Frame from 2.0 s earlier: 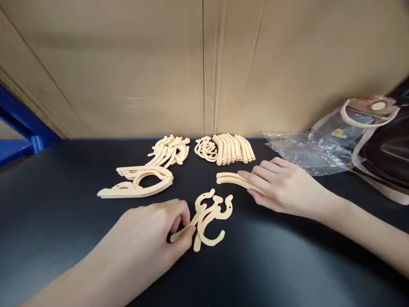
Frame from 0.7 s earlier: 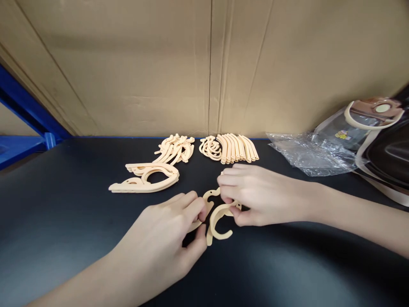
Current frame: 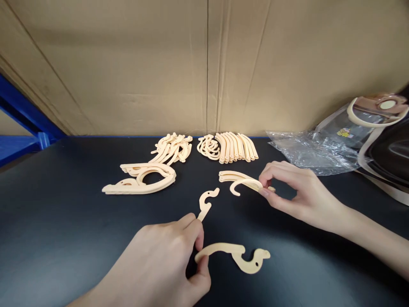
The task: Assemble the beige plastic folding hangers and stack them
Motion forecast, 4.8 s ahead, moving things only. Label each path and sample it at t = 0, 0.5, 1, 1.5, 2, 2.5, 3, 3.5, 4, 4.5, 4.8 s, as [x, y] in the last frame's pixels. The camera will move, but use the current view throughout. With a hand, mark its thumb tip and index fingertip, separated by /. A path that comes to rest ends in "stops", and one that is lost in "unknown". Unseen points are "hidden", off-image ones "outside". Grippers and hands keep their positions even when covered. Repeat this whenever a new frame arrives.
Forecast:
beige plastic hanger hook: [248, 182] [247, 175] [245, 178] [244, 179] [253, 164] [243, 184] [254, 169] [255, 171] [256, 194] [252, 194] [249, 194]
beige grooved hanger arm: [243, 181] [243, 181] [243, 181] [243, 181] [243, 181] [243, 181] [246, 221] [225, 226] [203, 230] [204, 236] [202, 230]
beige notched hanger extension: [234, 250] [217, 221] [219, 222] [204, 211] [197, 197] [194, 193] [191, 200] stops
left hand: [194, 248]/[191, 258] [190, 240]/[193, 257] [201, 231]/[196, 247] [191, 215]/[186, 231] [198, 208]/[204, 202] [199, 207]/[206, 193] [236, 276]/[258, 259] [223, 241]/[215, 231] [213, 245]/[229, 249] [219, 243]/[234, 247] [223, 240]/[238, 240]
right hand: [262, 190]/[266, 195] [262, 187]/[265, 190] [260, 187]/[265, 193] [257, 188]/[262, 193] [263, 176]/[267, 181] [256, 191]/[255, 194] [260, 184]/[266, 192] [254, 194]/[258, 187] [245, 223]/[249, 219] [247, 221]/[239, 195] [243, 220]/[237, 194]

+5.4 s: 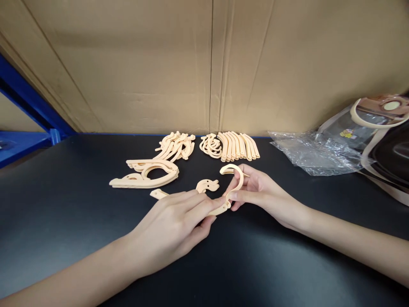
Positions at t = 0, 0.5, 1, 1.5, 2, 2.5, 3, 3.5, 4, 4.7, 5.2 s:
beige plastic hanger hook: [241, 176] [241, 174] [239, 172] [237, 175] [238, 176] [245, 172] [241, 175] [241, 174] [237, 179] [243, 177] [221, 156]
beige grooved hanger arm: [192, 206] [186, 202] [190, 197] [193, 198] [191, 197] [184, 201] [186, 201] [192, 200] [190, 200] [184, 202] [186, 208]
left hand: [207, 210]/[227, 206] [210, 208]/[223, 195] [208, 203]/[227, 185] [206, 207]/[230, 192] [206, 212]/[228, 201] [202, 209]/[225, 194] [202, 212]/[231, 196] [203, 206]/[224, 190] [205, 213]/[229, 204] [203, 211]/[227, 203] [208, 203]/[217, 187]
right hand: [225, 194]/[230, 183] [229, 191]/[224, 171] [231, 186]/[226, 167] [231, 190]/[223, 168] [231, 194]/[228, 173] [230, 188]/[230, 173] [228, 193]/[227, 177] [233, 188]/[225, 161] [230, 196]/[220, 167] [231, 196]/[227, 167] [237, 181]/[236, 160]

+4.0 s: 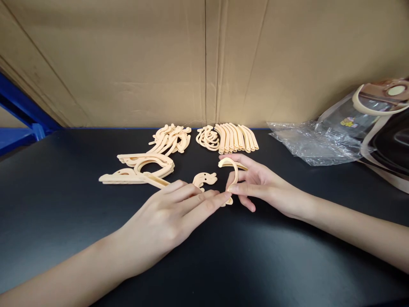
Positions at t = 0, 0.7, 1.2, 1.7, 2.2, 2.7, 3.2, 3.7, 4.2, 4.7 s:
beige plastic hanger hook: [236, 171] [242, 168] [218, 147] [191, 152] [207, 164] [213, 166] [213, 165] [223, 165] [225, 166] [227, 175]
beige grooved hanger arm: [185, 194] [180, 197] [182, 203] [161, 222] [167, 234] [166, 240] [172, 232] [192, 215] [193, 210] [149, 221]
beige grooved hanger arm: [243, 167] [243, 167] [243, 167] [239, 168] [233, 202] [233, 202] [236, 207] [237, 205] [238, 204] [240, 199]
left hand: [202, 208]/[227, 198] [200, 205]/[226, 197] [204, 197]/[214, 180] [193, 168]/[206, 179] [208, 184]/[217, 183] [211, 188]/[221, 191] [217, 199]/[221, 202] [209, 199]/[208, 225] [207, 197]/[199, 226] [197, 207]/[190, 230]
right hand: [228, 189]/[217, 159] [229, 189]/[224, 158] [236, 174]/[234, 151] [239, 170]/[233, 169] [229, 199]/[242, 205] [223, 210]/[238, 205] [221, 218]/[242, 210] [222, 211]/[242, 210] [223, 207]/[245, 209] [222, 206]/[234, 191]

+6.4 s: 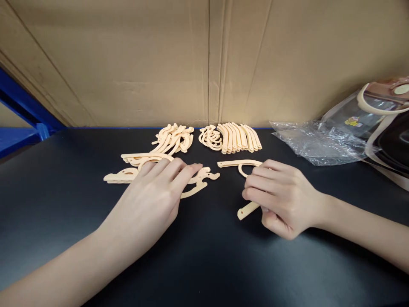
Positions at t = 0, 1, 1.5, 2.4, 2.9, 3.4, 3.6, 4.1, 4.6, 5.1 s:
beige plastic hanger hook: [246, 163] [247, 155] [248, 154] [239, 167] [238, 169] [234, 169] [235, 170] [233, 166] [235, 169] [240, 200]
beige grooved hanger arm: [254, 205] [241, 204] [238, 203] [236, 204] [237, 205] [240, 215] [245, 216] [242, 229] [238, 227] [226, 226]
beige grooved hanger arm: [247, 162] [245, 153] [247, 151] [239, 165] [237, 167] [234, 167] [235, 169] [235, 166] [235, 168] [245, 204]
beige notched hanger extension: [194, 179] [200, 208] [201, 211] [207, 211] [206, 216] [207, 233] [207, 236] [227, 225] [222, 238] [221, 203]
left hand: [176, 181]/[199, 170] [212, 211]/[195, 222] [219, 216]/[192, 224] [215, 214]/[191, 216] [213, 215]/[192, 219] [204, 223]/[198, 235] [198, 233]/[196, 244] [196, 232]/[215, 255] [215, 258]/[245, 244] [204, 192]/[209, 180]
right hand: [262, 207]/[254, 208] [238, 209]/[235, 209] [237, 208]/[233, 206] [236, 209]/[238, 207] [235, 212]/[240, 212] [237, 205]/[243, 204] [240, 172]/[242, 176] [244, 169]/[234, 171] [244, 174]/[234, 167] [252, 195]/[237, 203]

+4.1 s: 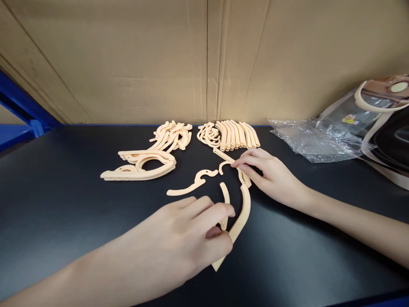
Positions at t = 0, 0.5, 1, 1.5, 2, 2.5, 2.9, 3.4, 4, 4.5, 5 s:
beige plastic hanger hook: [231, 163] [233, 166] [237, 196] [241, 194] [241, 197] [241, 185] [233, 189] [229, 183] [217, 184] [214, 186] [213, 195]
beige grooved hanger arm: [239, 225] [235, 222] [224, 222] [221, 221] [226, 219] [220, 201] [209, 198] [203, 187] [197, 182] [194, 172] [207, 179]
beige grooved hanger arm: [233, 163] [233, 165] [243, 201] [246, 197] [252, 201] [255, 196] [250, 202] [244, 197] [221, 194] [217, 197] [219, 203]
beige notched hanger extension: [194, 186] [194, 186] [199, 182] [192, 180] [187, 204] [181, 237] [175, 271] [195, 276] [270, 205] [258, 194] [256, 194]
beige notched hanger extension: [224, 221] [219, 233] [218, 199] [215, 197] [225, 193] [223, 179] [216, 176] [209, 169] [204, 164] [203, 167] [220, 180]
left hand: [194, 227]/[213, 250] [212, 253]/[243, 240] [201, 189]/[207, 177] [190, 193]/[196, 185] [207, 202]/[222, 197] [207, 209]/[205, 213] [217, 210]/[223, 202] [208, 193]/[216, 179] [192, 179]/[199, 188] [198, 179]/[204, 175] [200, 186]/[219, 189]
right hand: [241, 166]/[232, 168] [242, 171]/[232, 164] [249, 191]/[234, 199] [241, 197]/[240, 198] [236, 200]/[228, 192] [234, 183]/[240, 188] [238, 182]/[231, 182] [225, 279]/[212, 265] [258, 188]/[252, 194] [258, 199]/[261, 201] [252, 202]/[256, 203]

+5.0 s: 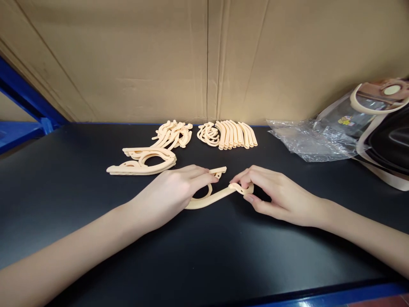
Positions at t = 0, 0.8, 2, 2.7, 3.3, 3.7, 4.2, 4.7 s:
beige grooved hanger arm: [204, 175] [199, 171] [194, 170] [197, 167] [197, 167] [197, 167] [199, 168] [200, 171]
beige notched hanger extension: [250, 189] [255, 185] [249, 182] [247, 188] [248, 187] [249, 191] [247, 196] [247, 197]
left hand: [198, 181]/[216, 185] [194, 181]/[208, 184] [225, 202]/[226, 198] [222, 196]/[223, 194] [222, 195]/[234, 178] [222, 194]/[235, 183] [221, 196]/[234, 194] [221, 199]/[232, 199]
right hand: [246, 196]/[250, 197] [251, 189]/[251, 191] [244, 184]/[240, 189] [240, 198]/[235, 195] [242, 190]/[238, 197] [239, 196]/[240, 199] [242, 199]/[239, 193] [240, 201]/[241, 192]

